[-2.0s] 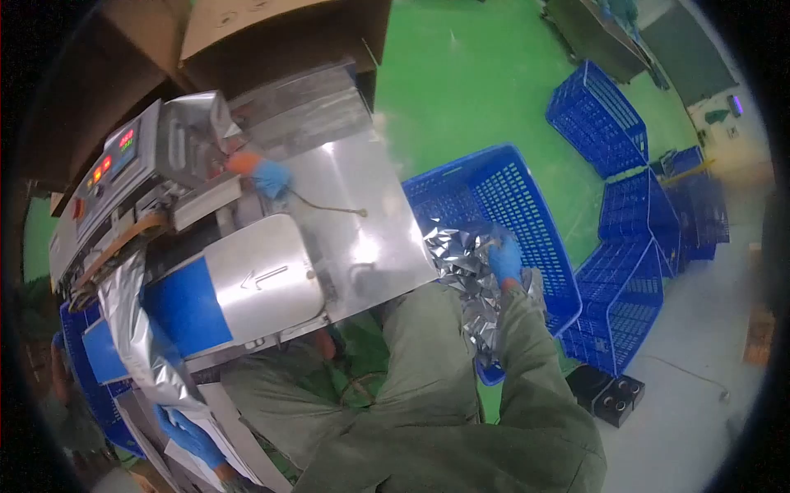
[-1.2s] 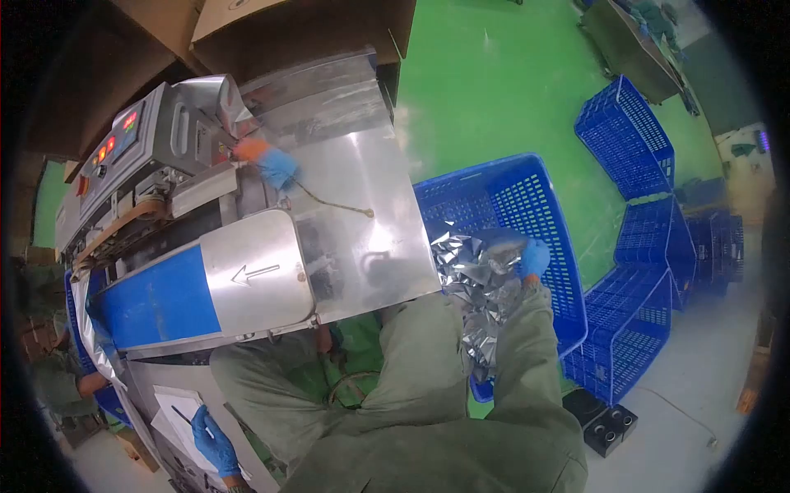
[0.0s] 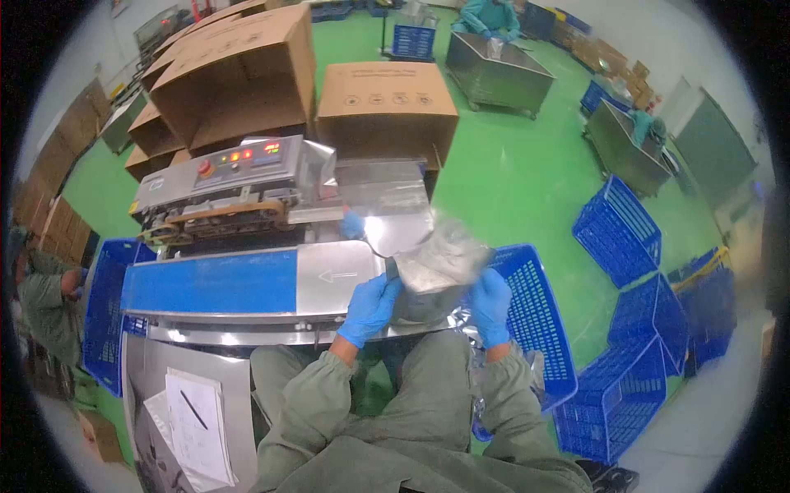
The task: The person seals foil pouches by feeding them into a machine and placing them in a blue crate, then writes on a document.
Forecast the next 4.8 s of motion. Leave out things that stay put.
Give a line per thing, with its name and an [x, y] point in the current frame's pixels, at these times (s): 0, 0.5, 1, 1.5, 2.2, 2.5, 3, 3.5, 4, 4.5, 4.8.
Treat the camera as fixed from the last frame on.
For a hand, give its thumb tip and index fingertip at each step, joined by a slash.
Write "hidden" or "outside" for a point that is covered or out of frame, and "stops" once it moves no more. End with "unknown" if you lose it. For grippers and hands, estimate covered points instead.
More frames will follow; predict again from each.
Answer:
silver foil pouch: [436, 274] [365, 265] [330, 274] [226, 304] [129, 293] [129, 293] [129, 293] hidden hidden hidden hidden
silver foil pouch: hidden hidden hidden hidden [467, 306] [512, 264] [470, 288] [464, 285] [445, 315] [339, 279] [319, 277]
left hand: [394, 285]/[394, 284] [287, 226]/[299, 239] [267, 234]/[275, 242] [192, 283]/[192, 277] [203, 352]/[200, 345] [387, 312]/[392, 291] [439, 281]/[436, 264] [432, 276]/[432, 274] [356, 297]/[362, 292] [286, 236]/[294, 243] [259, 229]/[267, 235]
right hand: [477, 277]/[476, 278] [420, 230]/[418, 246] [375, 227]/[370, 240] [488, 309]/[494, 306] [486, 291]/[488, 296] [543, 250]/[535, 255] [524, 263]/[509, 262] [511, 288]/[508, 278] [538, 270]/[526, 267] [383, 229]/[383, 239] [370, 224]/[363, 234]

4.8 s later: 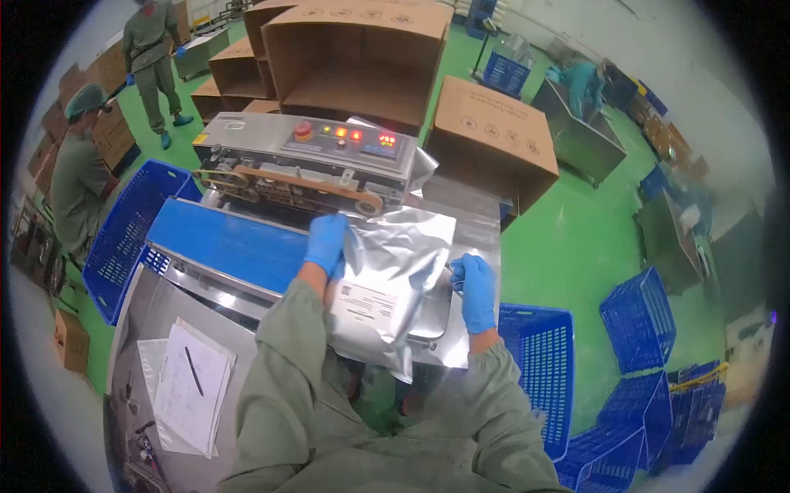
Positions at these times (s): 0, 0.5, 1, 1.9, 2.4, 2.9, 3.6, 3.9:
silver foil pouch: [386, 286] [280, 261] [235, 244] [235, 244] hidden hidden hidden hidden
silver foil pouch: hidden hidden [540, 419] [594, 377] [572, 363] [556, 375] [413, 299] [372, 275]
left hand: [342, 217]/[347, 226] [238, 274]/[234, 262] [261, 389]/[259, 382] [444, 391]/[454, 375] [491, 331]/[483, 324] [457, 335]/[458, 326] [366, 233]/[369, 245] [329, 215]/[331, 229]
right hand: [469, 258]/[457, 264] [529, 389]/[532, 391] [523, 403]/[529, 409] [619, 374]/[614, 379] [575, 338]/[568, 334] [564, 349]/[563, 338] [472, 254]/[460, 267] [489, 274]/[474, 287]

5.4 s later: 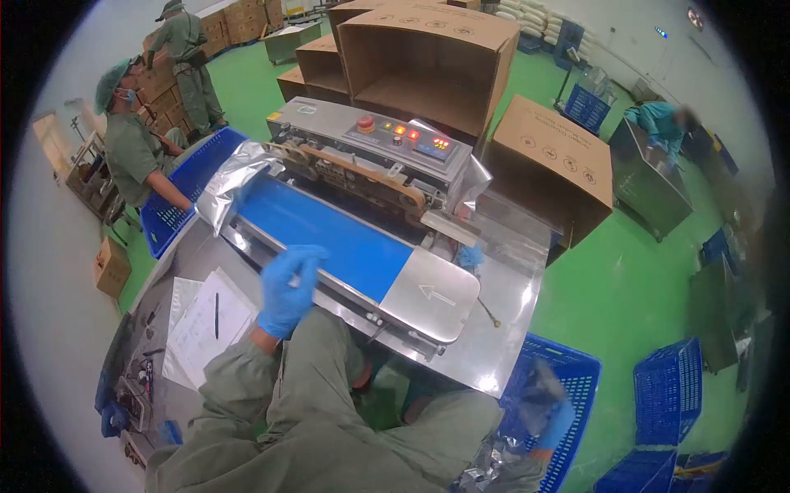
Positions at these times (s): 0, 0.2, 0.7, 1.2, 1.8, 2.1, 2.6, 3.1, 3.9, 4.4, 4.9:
silver foil pouch: [539, 397] [604, 377] [523, 358] [535, 369] [459, 304] [428, 294] [317, 255] [221, 179] [221, 179] [221, 179] hidden
silver foil pouch: hidden hidden hidden hidden hidden hidden hidden [492, 432] [559, 419] [533, 359] [517, 371]
left hand: [315, 260]/[323, 254] [447, 314]/[460, 300] [519, 347]/[523, 332] [505, 369]/[502, 359] [420, 235]/[424, 244] [399, 215]/[401, 226] [322, 216]/[320, 201] [327, 391]/[328, 362] [465, 414]/[483, 389] [498, 344]/[498, 338] [477, 356]/[477, 344]
right hand: [564, 403]/[556, 411] [619, 407]/[611, 422] [583, 389]/[576, 397] [566, 393]/[569, 382] [522, 284]/[510, 298] [494, 265]/[481, 275] [523, 410]/[517, 411] [496, 433]/[504, 439] [600, 427]/[597, 418] [593, 391]/[592, 379] [565, 401]/[565, 394]

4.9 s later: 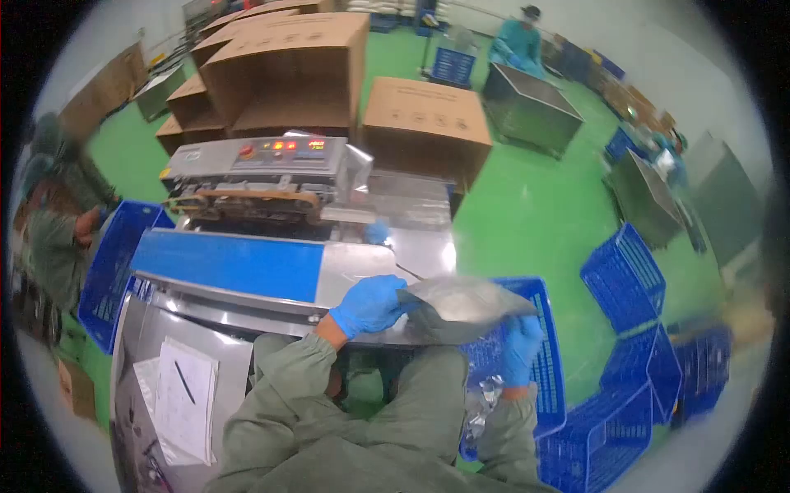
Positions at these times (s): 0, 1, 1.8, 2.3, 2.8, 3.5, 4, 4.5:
silver foil pouch: [459, 311] [306, 266] [349, 250] [349, 250] [349, 250] [349, 250] hidden hidden
silver foil pouch: hidden hidden [536, 382] [528, 395] [560, 382] [501, 286] [466, 312] [353, 269]
left hand: [414, 309]/[410, 300] [267, 218]/[272, 228] [250, 362]/[239, 344] [248, 364]/[242, 352] [280, 357]/[282, 352] [455, 331]/[441, 288] [435, 317]/[429, 305] [325, 230]/[330, 238]
right hand: [513, 316]/[510, 311] [446, 274]/[436, 282] [525, 384]/[533, 391] [515, 403]/[518, 406] [568, 394]/[568, 396] [501, 329]/[496, 318] [487, 325]/[486, 311] [430, 244]/[423, 257]

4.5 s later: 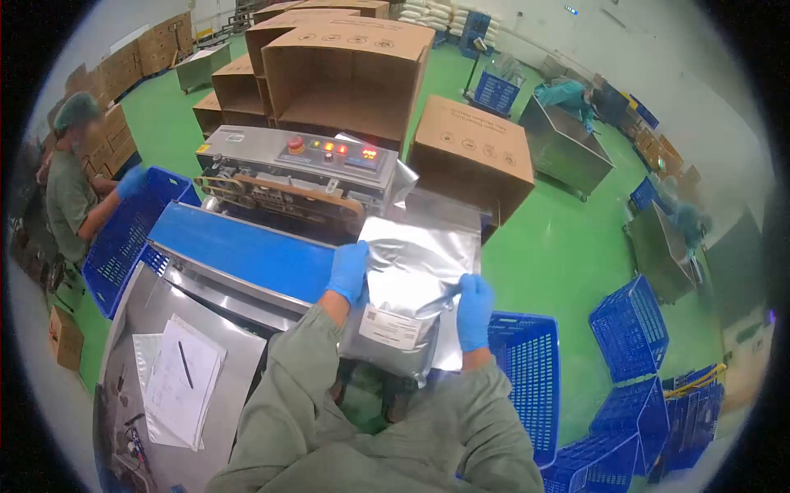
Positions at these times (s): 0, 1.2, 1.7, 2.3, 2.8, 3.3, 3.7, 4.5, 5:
silver foil pouch: [409, 293] [307, 245] [240, 269] [240, 269] hidden hidden hidden hidden hidden
silver foil pouch: hidden [497, 424] [515, 399] [534, 337] [517, 331] [508, 334] [402, 294] [305, 268] [248, 249]
left hand: [367, 243]/[369, 251] [236, 288]/[218, 256] [265, 305]/[256, 275] [494, 339]/[495, 303] [488, 303]/[483, 300] [451, 299]/[454, 304] [363, 236]/[365, 251] [283, 285]/[271, 254] [234, 321]/[224, 295]
right hand: [471, 275]/[462, 287] [502, 427]/[505, 432] [530, 402]/[533, 398] [578, 345]/[570, 352] [545, 356]/[539, 356] [549, 346]/[545, 338] [462, 270]/[450, 280] [502, 405]/[499, 407] [485, 423]/[487, 429]

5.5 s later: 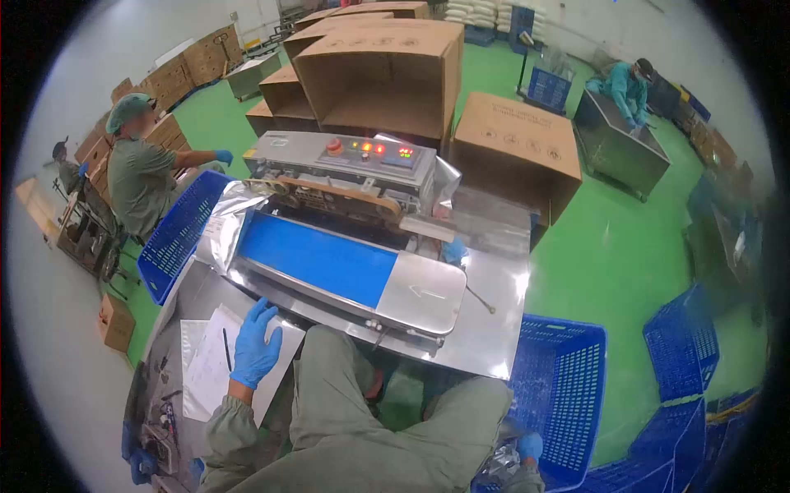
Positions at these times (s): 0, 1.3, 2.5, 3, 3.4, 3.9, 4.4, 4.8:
silver foil pouch: [512, 438] [527, 349] [366, 280] [266, 240] [221, 225] [221, 225] [221, 225] hidden
silver foil pouch: hidden hidden hidden [526, 445] [519, 441] [559, 401] [511, 363] [517, 349]
left hand: [276, 328]/[273, 309] [495, 334]/[504, 320] [340, 219]/[345, 225] [258, 295]/[252, 278] [262, 317]/[258, 303] [489, 386]/[506, 352] [499, 352]/[515, 327] [490, 336]/[504, 315]
right hand: [526, 436]/[527, 441] [555, 358]/[557, 346] [538, 348]/[525, 351] [527, 458]/[537, 457] [526, 447]/[528, 450] [598, 409]/[594, 426] [536, 322]/[538, 334] [543, 366]/[540, 342]

